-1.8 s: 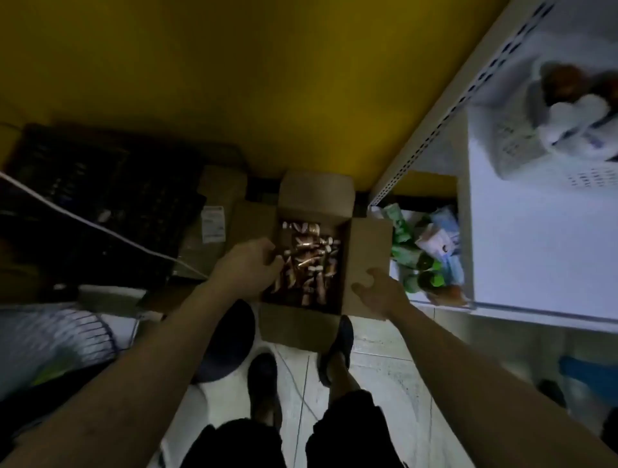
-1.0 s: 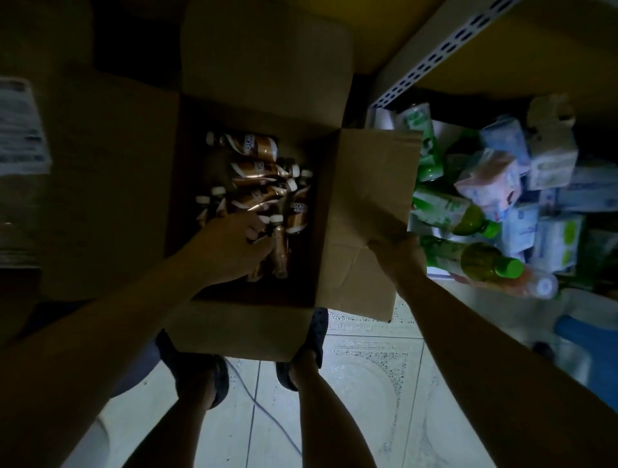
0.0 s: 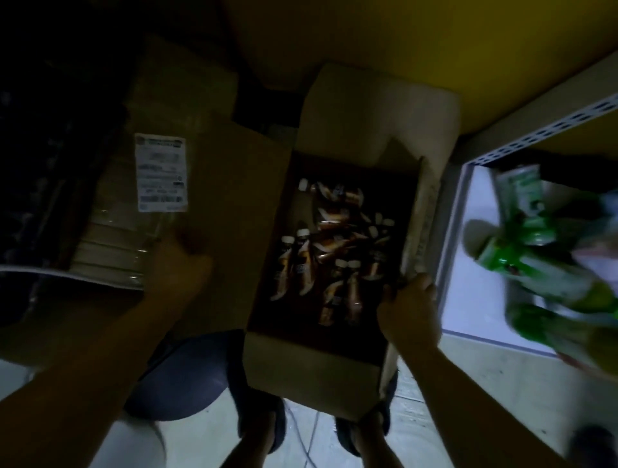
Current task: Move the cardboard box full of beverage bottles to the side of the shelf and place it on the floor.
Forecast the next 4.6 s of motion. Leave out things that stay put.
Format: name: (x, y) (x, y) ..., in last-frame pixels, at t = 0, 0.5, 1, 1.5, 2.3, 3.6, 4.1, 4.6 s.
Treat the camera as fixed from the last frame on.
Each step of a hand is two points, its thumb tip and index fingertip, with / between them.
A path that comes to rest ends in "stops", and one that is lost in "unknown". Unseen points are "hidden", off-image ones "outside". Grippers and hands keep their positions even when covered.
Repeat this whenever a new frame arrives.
open cardboard box: (333, 246) (357, 254) (356, 277) hidden hidden hidden hidden hidden
brown Nescafe bottle: (339, 218) (342, 218) (341, 220) (352, 237) hidden hidden hidden hidden
brown Nescafe bottle: (335, 246) (341, 244) (340, 247) (351, 287) hidden hidden hidden hidden
brown Nescafe bottle: (378, 255) (378, 252) (379, 258) (427, 301) hidden hidden hidden hidden
brown Nescafe bottle: (283, 269) (284, 268) (279, 277) (226, 365) hidden hidden hidden hidden
brown Nescafe bottle: (305, 262) (306, 262) (303, 270) (277, 357) hidden hidden hidden hidden
brown Nescafe bottle: (332, 294) (334, 294) (333, 301) (347, 396) hidden hidden hidden hidden
brown Nescafe bottle: (353, 293) (354, 294) (355, 300) (388, 387) hidden hidden hidden hidden
left hand: (210, 255)/(194, 237) (285, 255)/(268, 274) (249, 264)/(236, 272) unknown
right hand: (377, 288)/(416, 279) (434, 302)/(444, 323) (451, 324)/(457, 345) outside unknown

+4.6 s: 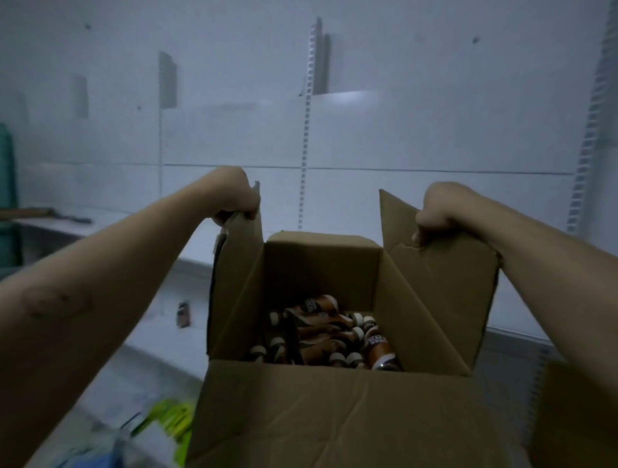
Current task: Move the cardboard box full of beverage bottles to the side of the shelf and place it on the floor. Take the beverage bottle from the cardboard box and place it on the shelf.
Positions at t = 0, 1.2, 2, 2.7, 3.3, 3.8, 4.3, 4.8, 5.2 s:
open cardboard box: (333, 343) outside (146, 463) outside outside outside outside outside outside
brown Nescafe bottle: (309, 309) (50, 457) (168, 425) outside outside outside outside outside outside
brown Nescafe bottle: (322, 327) outside (165, 444) outside outside outside outside outside outside
brown Nescafe bottle: (326, 346) outside (151, 459) outside outside outside outside outside outside
brown Nescafe bottle: (378, 346) outside (172, 463) outside outside outside outside outside outside
brown Nescafe bottle: (258, 356) outside outside outside outside outside outside outside outside
brown Nescafe bottle: (279, 352) outside (105, 448) (117, 440) outside outside outside outside outside
brown Nescafe bottle: (337, 361) outside outside outside outside outside outside outside outside
brown Nescafe bottle: (356, 362) outside (129, 465) outside outside outside outside outside outside
left hand: (250, 214)/(239, 210) outside (101, 396)/(95, 400) (156, 402)/(151, 395) outside outside outside outside outside
right hand: (410, 244)/(435, 225) (159, 406)/(165, 402) (190, 436)/(193, 434) outside outside outside outside outside outside

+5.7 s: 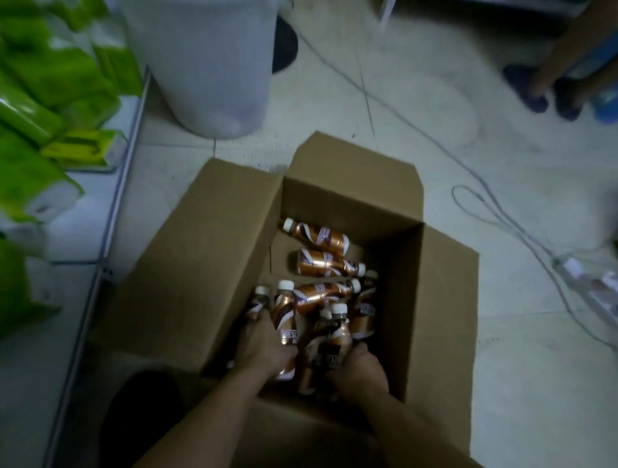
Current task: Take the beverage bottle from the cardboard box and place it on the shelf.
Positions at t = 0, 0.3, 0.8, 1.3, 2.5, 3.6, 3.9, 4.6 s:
brown Nescafe bottle: (284, 328) (258, 318) hidden hidden hidden hidden hidden hidden
left hand: (298, 346)/(270, 305) (278, 374)/(244, 314) unknown
right hand: (328, 367)/(347, 348) (320, 395)/(334, 350) unknown

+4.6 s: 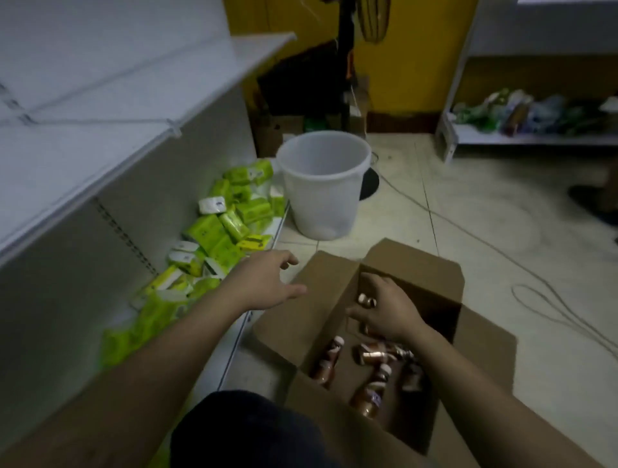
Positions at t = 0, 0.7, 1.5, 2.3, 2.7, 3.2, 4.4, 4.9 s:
brown Nescafe bottle: (327, 363) (330, 359) (350, 363) (207, 132) hidden hidden hidden hidden
brown Nescafe bottle: (373, 392) (374, 394) (377, 373) (272, 127) hidden outside outside outside
left hand: (309, 290)/(298, 263) (344, 379)/(325, 350) (357, 367)/(341, 353) (253, 175)/(228, 141) unknown
right hand: (343, 308)/(361, 271) (363, 392)/(381, 389) (360, 382)/(378, 369) (261, 191)/(283, 130) outside outside outside unknown

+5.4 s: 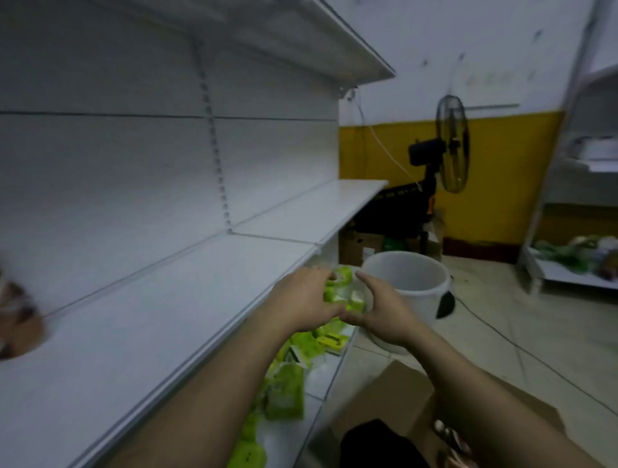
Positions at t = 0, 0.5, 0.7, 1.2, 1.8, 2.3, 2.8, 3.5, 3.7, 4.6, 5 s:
brown Nescafe bottle: outside outside outside outside outside (465, 432) (458, 292) (175, 229) (128, 257) (50, 278) (42, 282)
brown Nescafe bottle: outside outside outside outside outside (499, 439) (495, 301) (208, 226) (161, 251) (88, 262) (75, 258)
left hand: (347, 306)/(335, 275) (440, 395)/(429, 380) (449, 434)/(444, 420) outside outside (472, 463)/(458, 425) (467, 330)/(447, 279) (204, 273)/(179, 202) (160, 300)/(133, 236) (79, 234)/(66, 216) (65, 244)/(47, 221)
right hand: (337, 314)/(356, 270) (456, 418)/(473, 401) (471, 456)/(483, 453) outside outside (476, 454)/(506, 454) (464, 325)/(498, 306) (204, 263)/(230, 218) (162, 285)/(187, 242) (111, 299)/(118, 253) (102, 291)/(107, 253)

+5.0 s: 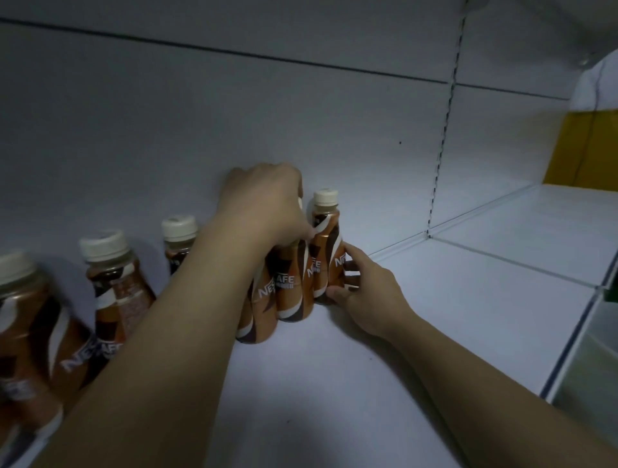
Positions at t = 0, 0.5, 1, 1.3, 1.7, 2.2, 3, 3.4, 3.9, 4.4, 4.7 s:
brown Nescafe bottle: (326, 249) (330, 249) (373, 267) (373, 267) hidden hidden hidden hidden hidden hidden hidden
left hand: (313, 227)/(298, 197) (306, 229)/(300, 191) (513, 281)/(500, 209) outside outside outside outside outside outside outside outside
right hand: (324, 287)/(332, 242) (323, 284)/(353, 230) (484, 291)/(542, 205) outside outside outside outside outside outside outside outside

